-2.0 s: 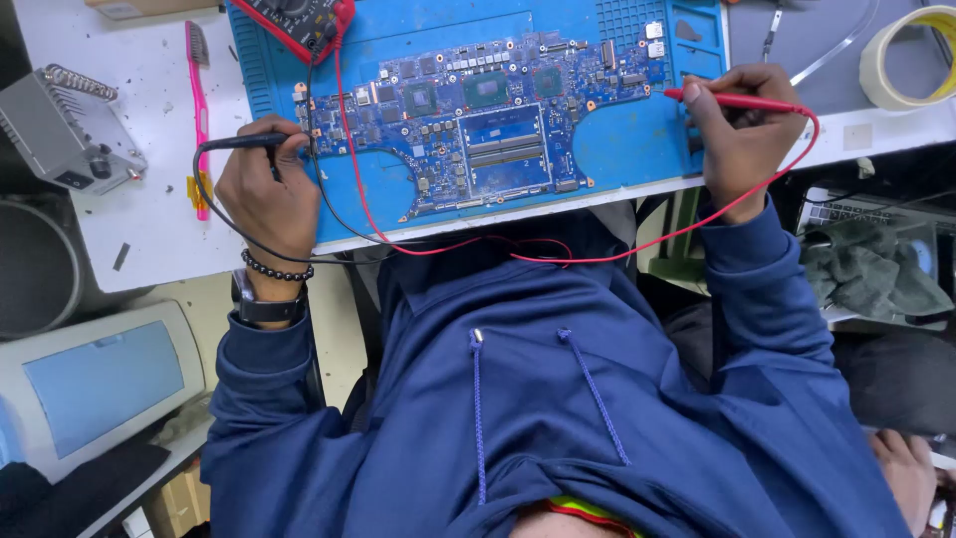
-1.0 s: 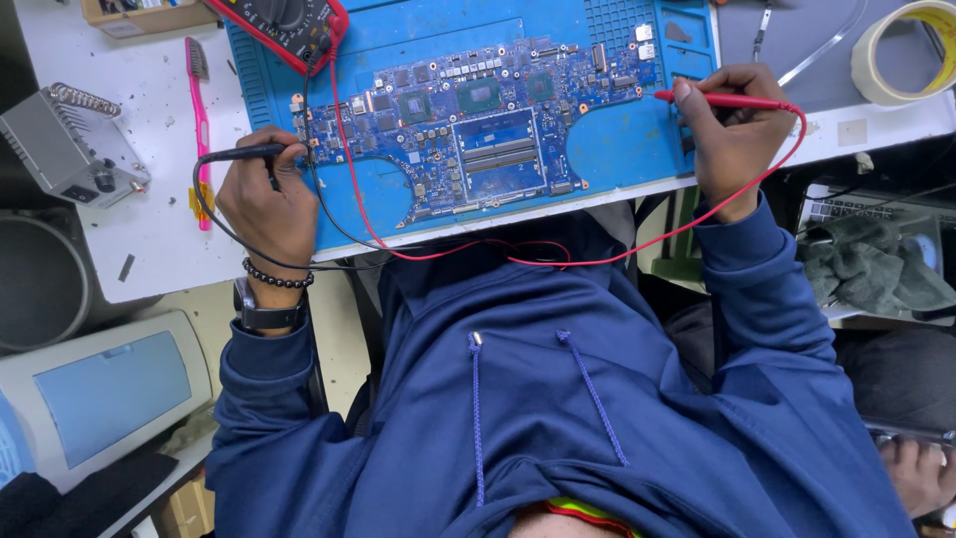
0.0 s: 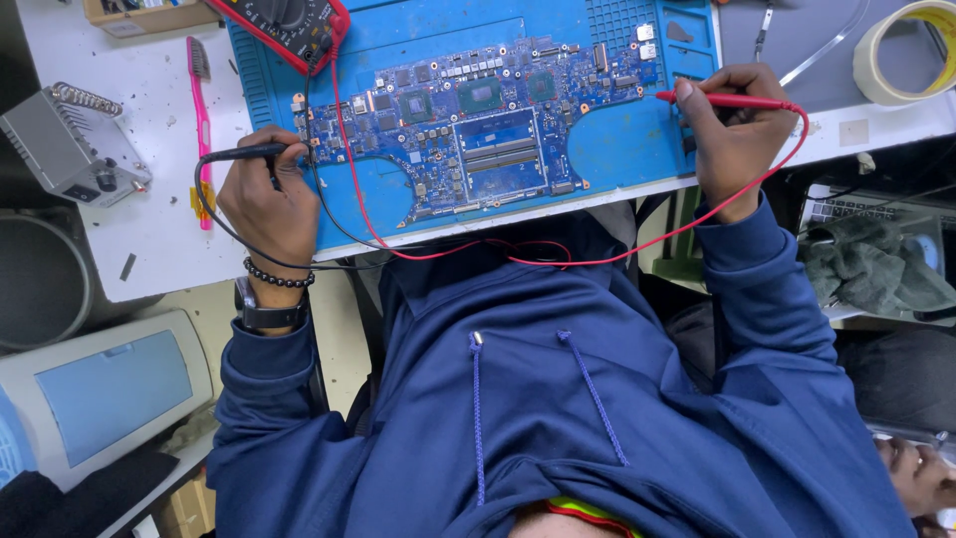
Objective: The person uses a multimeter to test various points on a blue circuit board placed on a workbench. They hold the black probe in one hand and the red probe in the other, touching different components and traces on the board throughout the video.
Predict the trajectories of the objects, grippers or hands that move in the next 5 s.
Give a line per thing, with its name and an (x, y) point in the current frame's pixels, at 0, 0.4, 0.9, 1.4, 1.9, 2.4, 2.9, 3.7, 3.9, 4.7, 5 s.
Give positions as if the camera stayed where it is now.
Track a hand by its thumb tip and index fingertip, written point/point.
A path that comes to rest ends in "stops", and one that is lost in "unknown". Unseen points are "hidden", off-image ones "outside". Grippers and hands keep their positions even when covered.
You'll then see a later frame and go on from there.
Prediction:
red multimeter probe: (721, 100) (720, 100) (719, 95) (728, 56) (700, 58) (705, 60) (700, 11) outside outside (471, 9) (478, 5)
black multimeter probe: (258, 151) (259, 150) (259, 149) (260, 147) (260, 145) (257, 146) (265, 139) (264, 136) stops
right hand: (684, 79)/(706, 88) (681, 79)/(705, 87) (682, 73)/(704, 82) (684, 43)/(706, 42) (669, 50)/(682, 47) (668, 47)/(684, 48) outside/(684, 0) outside outside outside outside

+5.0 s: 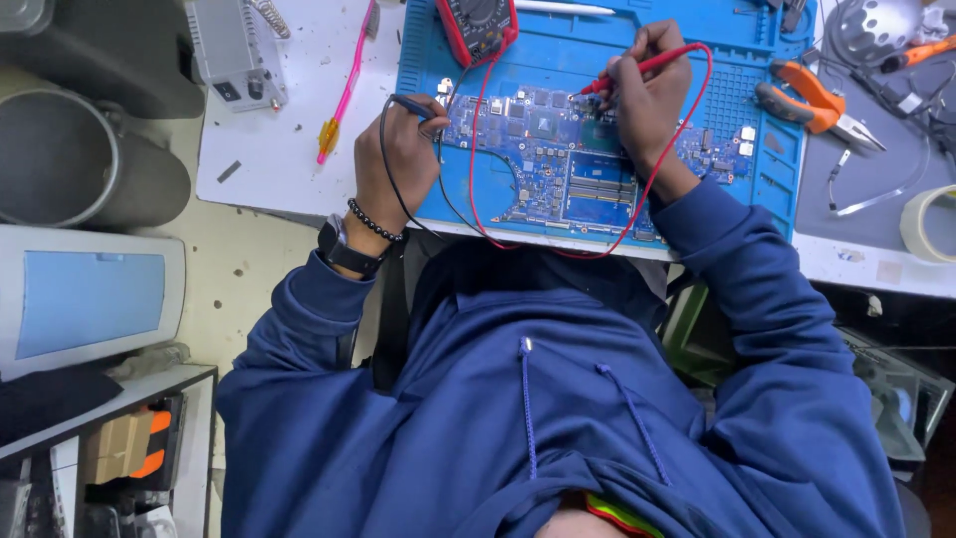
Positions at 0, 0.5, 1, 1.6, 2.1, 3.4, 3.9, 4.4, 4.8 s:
red multimeter probe: (627, 72) (629, 74) (628, 73) (632, 74) (631, 73) hidden hidden (807, 423) (835, 238)

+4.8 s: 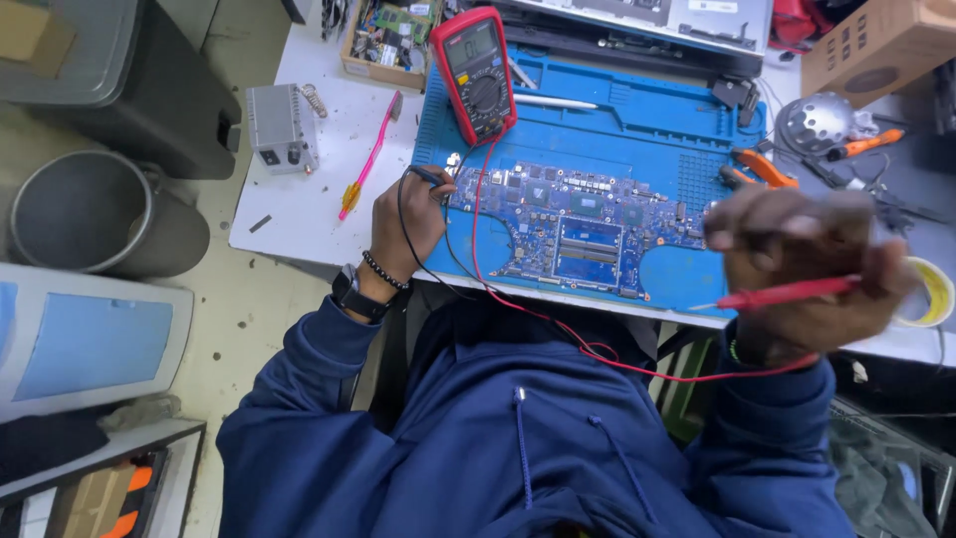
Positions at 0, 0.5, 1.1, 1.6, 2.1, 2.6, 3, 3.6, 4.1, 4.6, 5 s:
red multimeter probe: (784, 293) (587, 173) (568, 161) (561, 166) (561, 170) (571, 162) (562, 171) (562, 171) (578, 175) stops
left hand: (441, 182)/(445, 184) (454, 176)/(446, 181) (462, 178)/(453, 179) (459, 179)/(452, 181) (459, 177)/(452, 180) (461, 180)/(452, 182) (449, 180)/(452, 183) stops
right hand: (901, 242)/(796, 229) (575, 171)/(562, 161) (551, 154)/(550, 160) (543, 160)/(543, 164) (542, 161)/(539, 167) (558, 152)/(552, 157) (546, 162)/(540, 170) (550, 162)/(544, 172) (563, 162)/(558, 184) stops

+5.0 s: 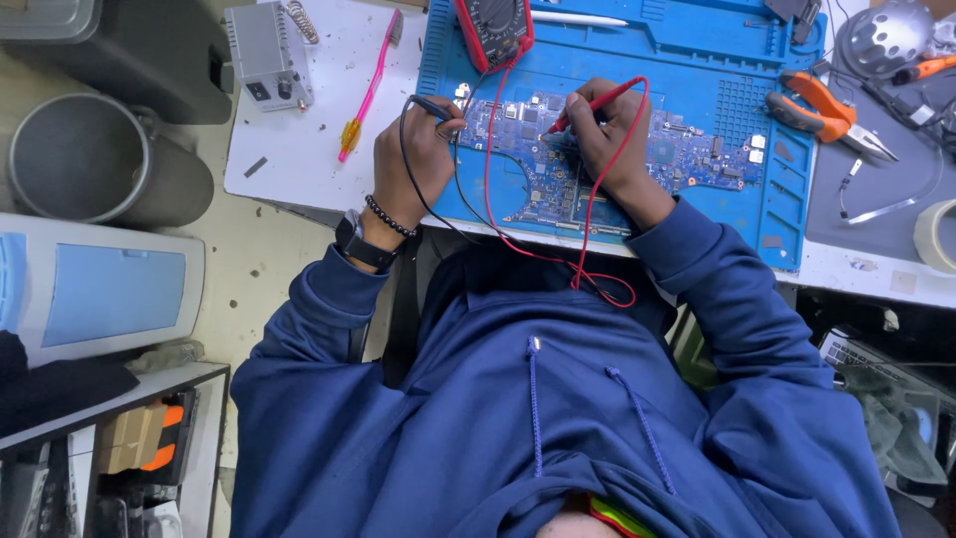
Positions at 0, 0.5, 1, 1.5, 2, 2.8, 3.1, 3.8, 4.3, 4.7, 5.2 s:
red multimeter probe: (589, 108) (599, 114) (587, 117) (712, 170) (937, 199) (885, 180) (846, 147) (799, 147) (789, 153) stops
right hand: (570, 93)/(565, 118) (580, 112)/(585, 143) (566, 125)/(573, 142) (702, 157)/(653, 163) outside/(897, 194) (851, 192)/(844, 182) (835, 125)/(811, 152) (768, 138)/(792, 137) (762, 143)/(781, 148) stops

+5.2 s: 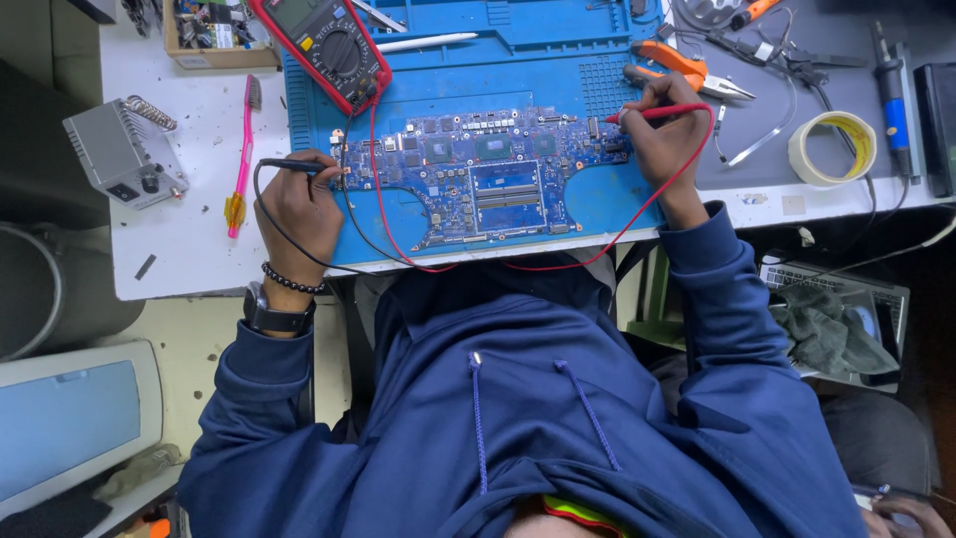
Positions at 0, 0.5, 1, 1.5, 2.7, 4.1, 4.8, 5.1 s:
red multimeter probe: (650, 114) (651, 113) (649, 115) (658, 117) (653, 122) (634, 143) (621, 128) (617, 131)
right hand: (627, 107)/(644, 113) (628, 107)/(644, 115) (628, 109)/(639, 107) (636, 109)/(648, 118) (630, 114)/(643, 120) (605, 143)/(623, 148) (589, 128)/(608, 119) (591, 127)/(602, 127)

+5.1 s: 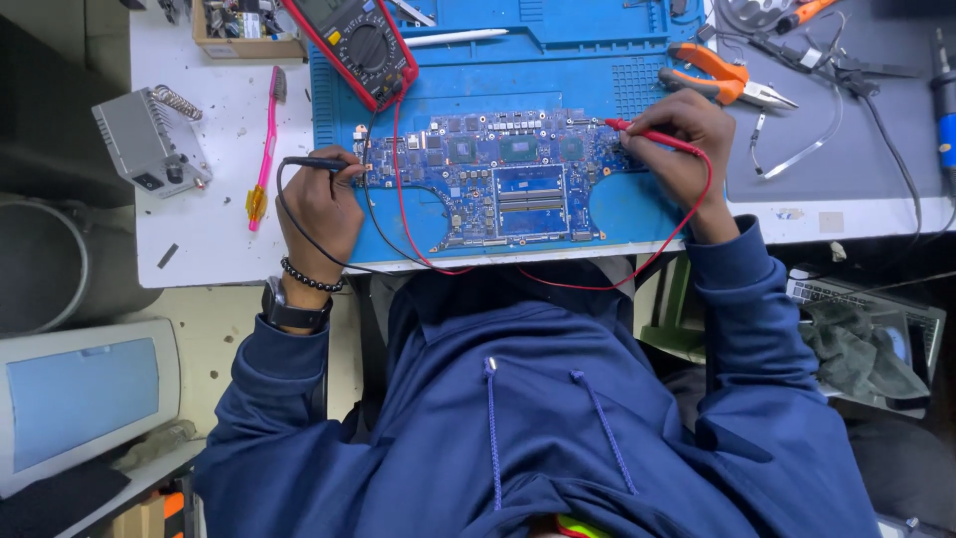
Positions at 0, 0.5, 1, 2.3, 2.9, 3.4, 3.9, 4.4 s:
red multimeter probe: (650, 134) (651, 139) (653, 115) (597, 68) (601, 66) (599, 80) (602, 82) (527, 82)
right hand: (622, 128)/(634, 129) (620, 131)/(634, 133) (620, 120)/(649, 100) (577, 70)/(591, 62) (578, 71)/(592, 64) (576, 84)/(593, 76) (579, 85)/(593, 78) (505, 87)/(516, 81)

